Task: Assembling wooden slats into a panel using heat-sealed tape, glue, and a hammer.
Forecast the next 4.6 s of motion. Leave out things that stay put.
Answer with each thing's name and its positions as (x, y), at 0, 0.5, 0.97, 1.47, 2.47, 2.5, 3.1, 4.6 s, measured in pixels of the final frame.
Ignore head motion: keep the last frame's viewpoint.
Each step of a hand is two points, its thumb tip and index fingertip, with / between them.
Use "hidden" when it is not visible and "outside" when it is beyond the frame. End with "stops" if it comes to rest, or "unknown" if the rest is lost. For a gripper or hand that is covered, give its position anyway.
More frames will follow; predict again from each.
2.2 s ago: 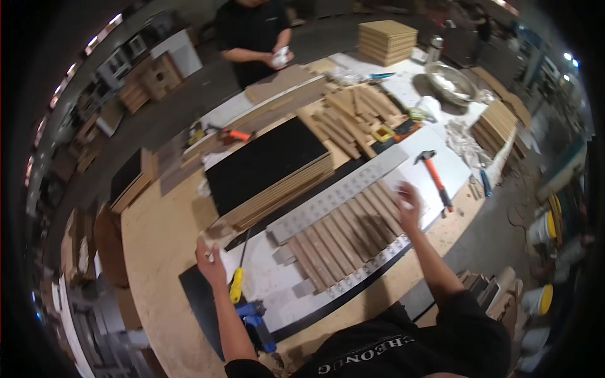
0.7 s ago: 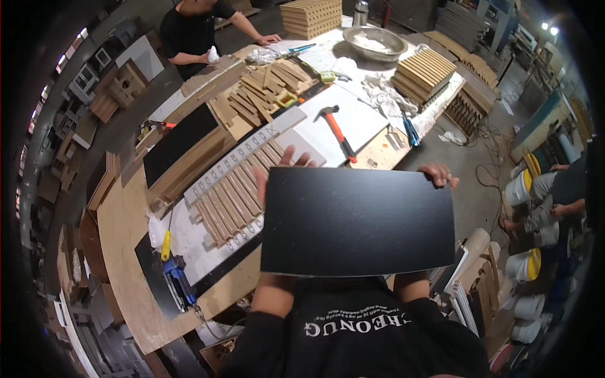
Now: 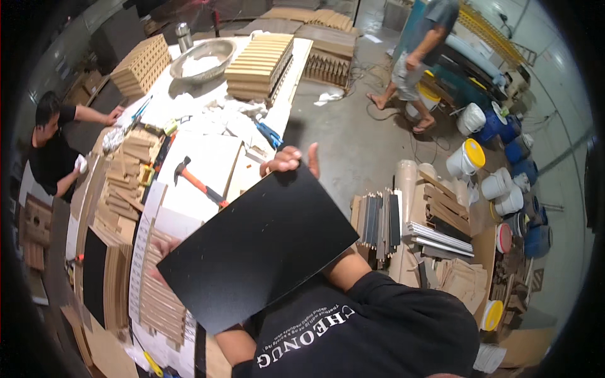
black rectangular panel: (257, 248) (214, 279) (193, 283) (176, 286) (210, 178) (212, 180) (240, 195) (259, 191)
left hand: (151, 269)/(158, 243) (142, 300)/(144, 284) (171, 332)/(168, 330) (167, 332)/(164, 334) (195, 343)/(170, 340) (195, 342)/(169, 340) (193, 340)/(163, 340) (178, 289)/(171, 276)
right hand: (318, 146)/(304, 162) (270, 220)/(268, 227) (200, 219)/(197, 211) (171, 228)/(169, 218) (230, 135)/(230, 144) (233, 136)/(233, 144) (261, 139)/(259, 145) (303, 142)/(297, 147)

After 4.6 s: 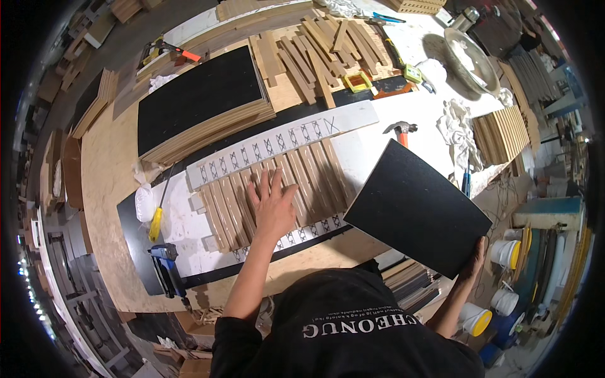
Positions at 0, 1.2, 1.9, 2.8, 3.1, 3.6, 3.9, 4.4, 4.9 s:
black rectangular panel: (419, 210) (418, 217) (371, 217) (380, 223) (379, 221) (377, 219) (375, 216) (371, 212) (295, 210)
left hand: (287, 206)/(294, 189) (308, 188)/(322, 173) (271, 225)/(282, 213) (266, 203)/(260, 189) (254, 213)/(247, 199) (248, 221)/(240, 205) (244, 222)/(232, 209) (234, 225)/(221, 211) (222, 232)/(221, 226)
right hand: (484, 239)/(475, 230) (480, 251)/(473, 243) (451, 214)/(439, 207) (458, 222)/(448, 211) (458, 218)/(446, 208) (456, 215)/(445, 205) (452, 211)/(443, 202) (449, 204)/(437, 197) (375, 173)/(373, 162)

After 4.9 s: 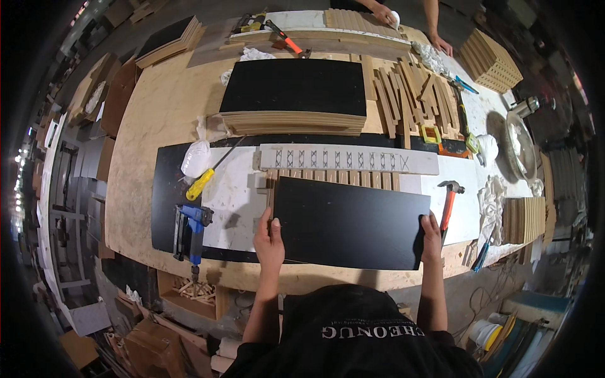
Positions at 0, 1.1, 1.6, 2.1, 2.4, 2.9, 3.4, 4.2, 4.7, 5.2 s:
black rectangular panel: (350, 224) (333, 200) (342, 194) (346, 185) (346, 189) (345, 201) (359, 213) (378, 211) stops
orange-handled claw hammer: (447, 208) (447, 208) (447, 208) (447, 208) (447, 208) (447, 208) (447, 208) (442, 190) (377, 210) (370, 202)
left hand: (275, 219)/(273, 213) (271, 211)/(265, 202) (260, 211)/(259, 204) (256, 215)/(254, 209) (261, 216)/(255, 214) (261, 205)/(259, 203) (246, 204)/(241, 196) (440, 188)/(438, 179) (367, 219)/(358, 215) (360, 210)/(349, 210)
right hand: (424, 217)/(423, 207) (405, 195)/(409, 183) (397, 203)/(401, 193) (398, 204)/(402, 194) (396, 208)/(397, 198) (392, 225)/(395, 219) (392, 225)/(394, 222) (371, 211)/(377, 207) stops

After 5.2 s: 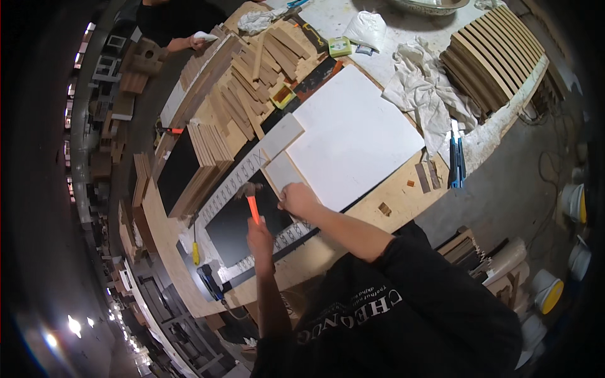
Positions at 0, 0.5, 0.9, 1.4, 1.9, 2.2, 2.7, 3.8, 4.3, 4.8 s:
orange-handled claw hammer: (254, 212) (247, 246) (220, 262) hidden hidden hidden hidden (264, 268) (258, 287) (227, 269)
left hand: (261, 217)/(259, 221) (255, 255)/(248, 253) (232, 263)/(230, 264) (223, 253)/(217, 247) (253, 254)/(244, 245) (256, 256)/(245, 250) (259, 252)/(248, 246) (274, 273)/(273, 267) (266, 291)/(265, 289) (236, 275)/(232, 273)
right hand: (282, 207)/(287, 202) (296, 212)/(299, 207) (303, 209)/(306, 202) (295, 212)/(295, 205) (294, 206)/(296, 201) (301, 202)/(300, 196) (297, 214)/(292, 203) (302, 227)/(285, 213) (254, 251)/(239, 238) (255, 250)/(242, 236)

